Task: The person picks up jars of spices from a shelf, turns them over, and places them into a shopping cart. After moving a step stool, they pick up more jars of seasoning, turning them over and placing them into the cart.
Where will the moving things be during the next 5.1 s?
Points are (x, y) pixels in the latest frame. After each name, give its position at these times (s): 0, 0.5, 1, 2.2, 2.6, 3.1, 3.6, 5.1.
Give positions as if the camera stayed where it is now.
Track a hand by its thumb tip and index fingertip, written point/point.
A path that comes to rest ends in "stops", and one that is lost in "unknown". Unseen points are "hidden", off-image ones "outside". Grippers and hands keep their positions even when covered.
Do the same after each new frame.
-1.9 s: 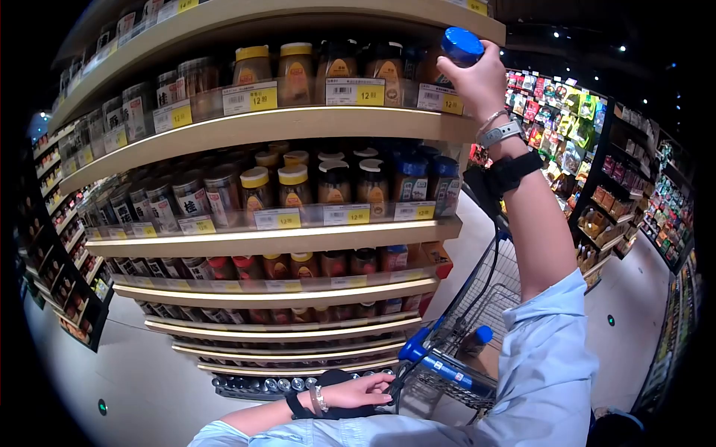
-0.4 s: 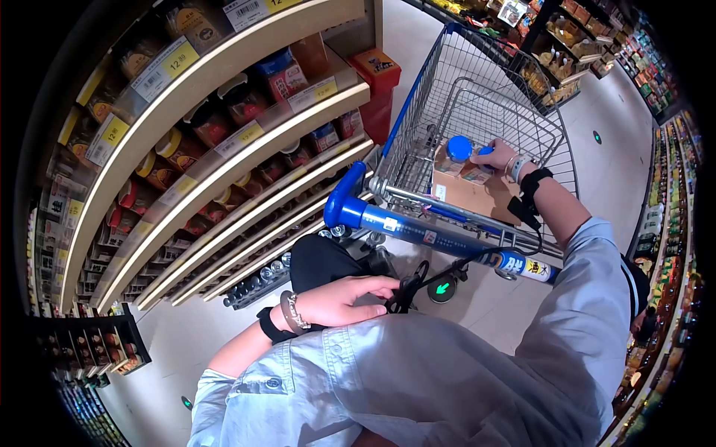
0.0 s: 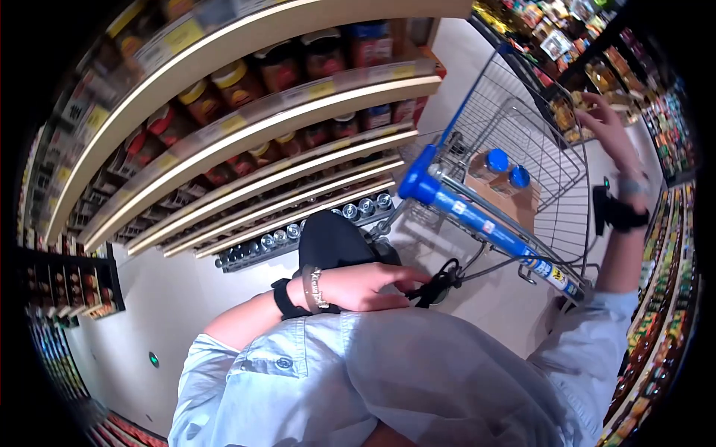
shopping cart with blue handle: (501, 179) (459, 173) (470, 187) (488, 181) (493, 178) (529, 154) (547, 134) (535, 92)
left hand: (403, 302)/(428, 274) (264, 286)/(277, 259) (178, 317)/(181, 301) (159, 289)/(164, 273) (168, 277)/(174, 258) (226, 247)/(239, 224) (344, 172)/(352, 165) (338, 158)/(355, 153)
right hand: (575, 110)/(579, 96) (426, 217)/(441, 165) (451, 188)/(461, 176) (463, 180)/(477, 173) (473, 181)/(480, 170) (497, 176)/(504, 172) (512, 141)/(515, 139) (483, 46)/(482, 44)

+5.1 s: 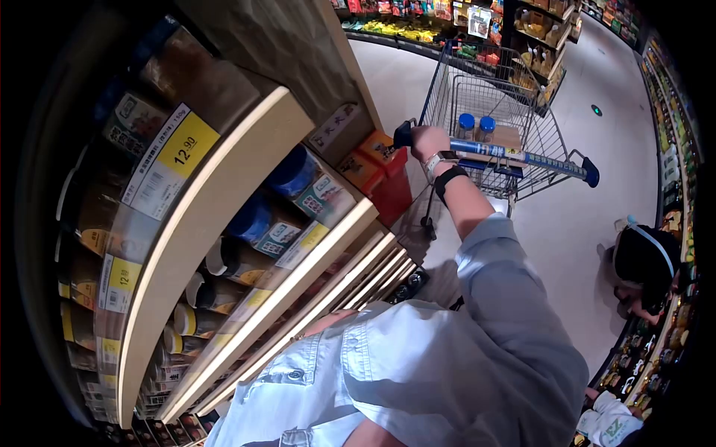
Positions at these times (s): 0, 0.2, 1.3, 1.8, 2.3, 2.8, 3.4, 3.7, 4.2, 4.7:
shopping cart with blue handle: (487, 123) (485, 125) (474, 113) (474, 129) (467, 141) (464, 142) (474, 128) (484, 123) (467, 121) (467, 121)
blue-lidded spice jar: (179, 61) (179, 61) (179, 61) (179, 61) (179, 61) (205, 25) (477, 75) (498, 117) (494, 144) (496, 146)
left hand: (359, 320)/(368, 307) (349, 323)/(358, 310) (448, 230)/(449, 214) (438, 227)/(432, 188) (432, 227)/(429, 191) (430, 227)/(428, 192) (434, 213)/(431, 181) (438, 211)/(433, 178) stops
right hand: (418, 140)/(417, 136) (420, 143)/(420, 140) (460, 208)/(444, 189) (423, 75)/(385, 62) (189, 31)/(195, 6) (196, 31)/(201, 26) (471, 73)/(460, 57) (496, 115)/(487, 97) (486, 140)/(498, 136) (488, 100)/(498, 101)

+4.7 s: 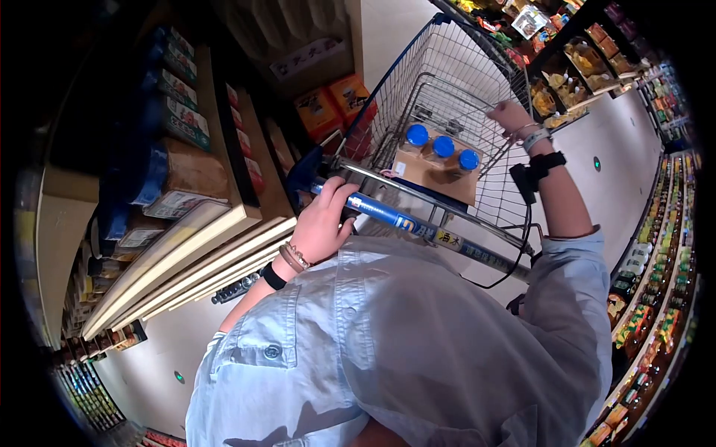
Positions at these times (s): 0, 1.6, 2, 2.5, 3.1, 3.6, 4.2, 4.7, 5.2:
blue-lidded spice jar: hidden hidden hidden hidden (125, 403) (121, 388) (186, 391) (289, 356) (325, 337)
blue-lidded spice jar: hidden hidden hidden hidden hidden hidden hidden outside (481, 138)
left hand: (350, 220)/(355, 185) (353, 224)/(366, 194) (354, 221)/(367, 190) (316, 229)/(332, 201) (245, 380)/(106, 404) outside/(73, 374) (229, 423)/(156, 353) (289, 401)/(309, 323) (284, 398)/(341, 287)

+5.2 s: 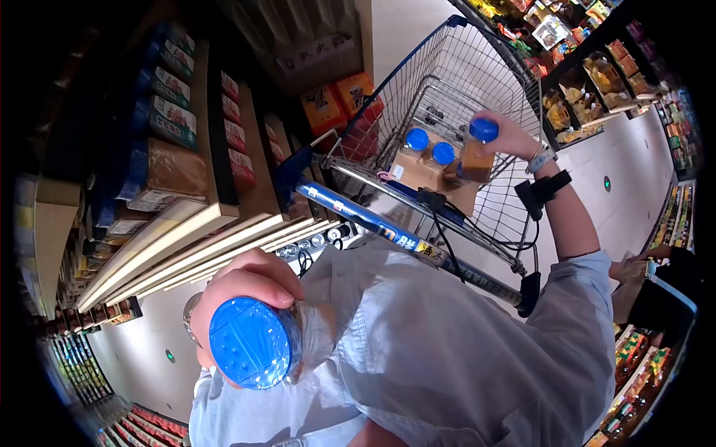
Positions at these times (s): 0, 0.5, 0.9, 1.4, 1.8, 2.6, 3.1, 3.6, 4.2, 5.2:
blue-lidded spice jar: (271, 340) (280, 338) (268, 339) (289, 218) (390, 184) (438, 173) stops
blue-lidded spice jar: (479, 149) (419, 163) (411, 165) stops
blue-lidded spice jar: hidden hidden hidden hidden hidden hidden hidden hidden (113, 2) (471, 130)
left hand: (223, 387)/(283, 296) (242, 391)/(294, 292) (242, 389)/(280, 290) (297, 248)/(267, 151) (404, 218)/(371, 130) (383, 201)/(388, 179) (381, 210)/(384, 191) (337, 227)/(346, 205) (295, 246)/(300, 236) (353, 235)/(365, 210)
right hand: (479, 151)/(473, 117) (414, 159)/(433, 146) (404, 172)/(418, 147) (401, 133)/(408, 104) (409, 211)/(379, 157) (438, 181)/(437, 159) (390, 116)/(383, 92) unknown

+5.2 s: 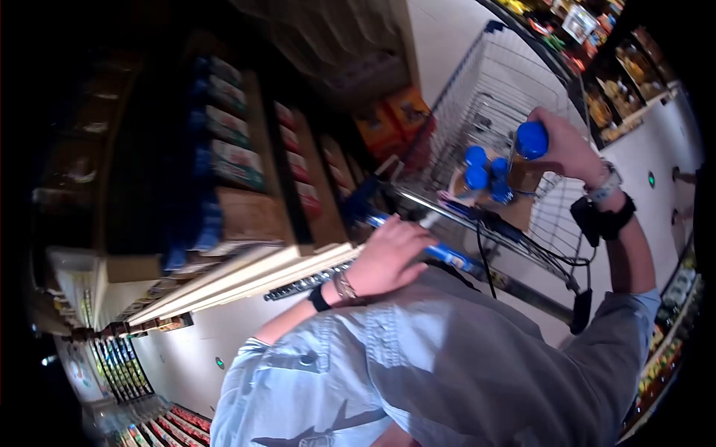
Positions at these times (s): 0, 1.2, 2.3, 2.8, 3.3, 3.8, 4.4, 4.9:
blue-lidded spice jar: (528, 156) (515, 207) stops
blue-lidded spice jar: (60, 198) (60, 198) (29, 222) outside (216, 367) (222, 358) (306, 347) (339, 329)
blue-lidded spice jar: hidden hidden (50, 203) (50, 203) (50, 203) (58, 169) (477, 90) (479, 140)
left hand: (422, 264)/(433, 240) (420, 269)/(427, 250) (204, 370)/(193, 359) (218, 437)/(134, 413) (241, 371)/(177, 351) (246, 365)/(182, 338) (313, 353)/(291, 311) (344, 333)/(334, 288)
right hand: (529, 163)/(534, 124) (367, 85)/(369, 56) unknown

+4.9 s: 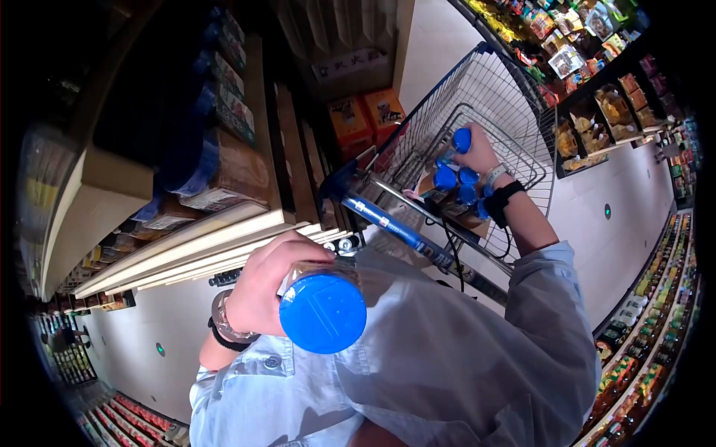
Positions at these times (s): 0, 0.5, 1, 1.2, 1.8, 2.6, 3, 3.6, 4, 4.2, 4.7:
blue-lidded spice jar: (322, 304) (357, 250) (484, 178) (488, 163) (479, 168) hidden hidden hidden hidden hidden hidden
blue-lidded spice jar: hidden hidden hidden hidden hidden (105, 20) (130, 10) (118, 11) outside outside outside
left hand: (328, 308)/(328, 254) (361, 288)/(348, 217) (395, 252)/(379, 176) (388, 261)/(390, 201) (377, 271)/(385, 224) (312, 287)/(318, 252) (298, 276)/(307, 246) (295, 266)/(307, 247) (294, 267)/(307, 250) (299, 272)/(313, 254) (320, 285)/(337, 266)
right hand: (454, 155)/(464, 125) (436, 153)/(440, 97) (492, 194)/(490, 148) (495, 173)/(495, 143) (483, 167)/(484, 135) unknown

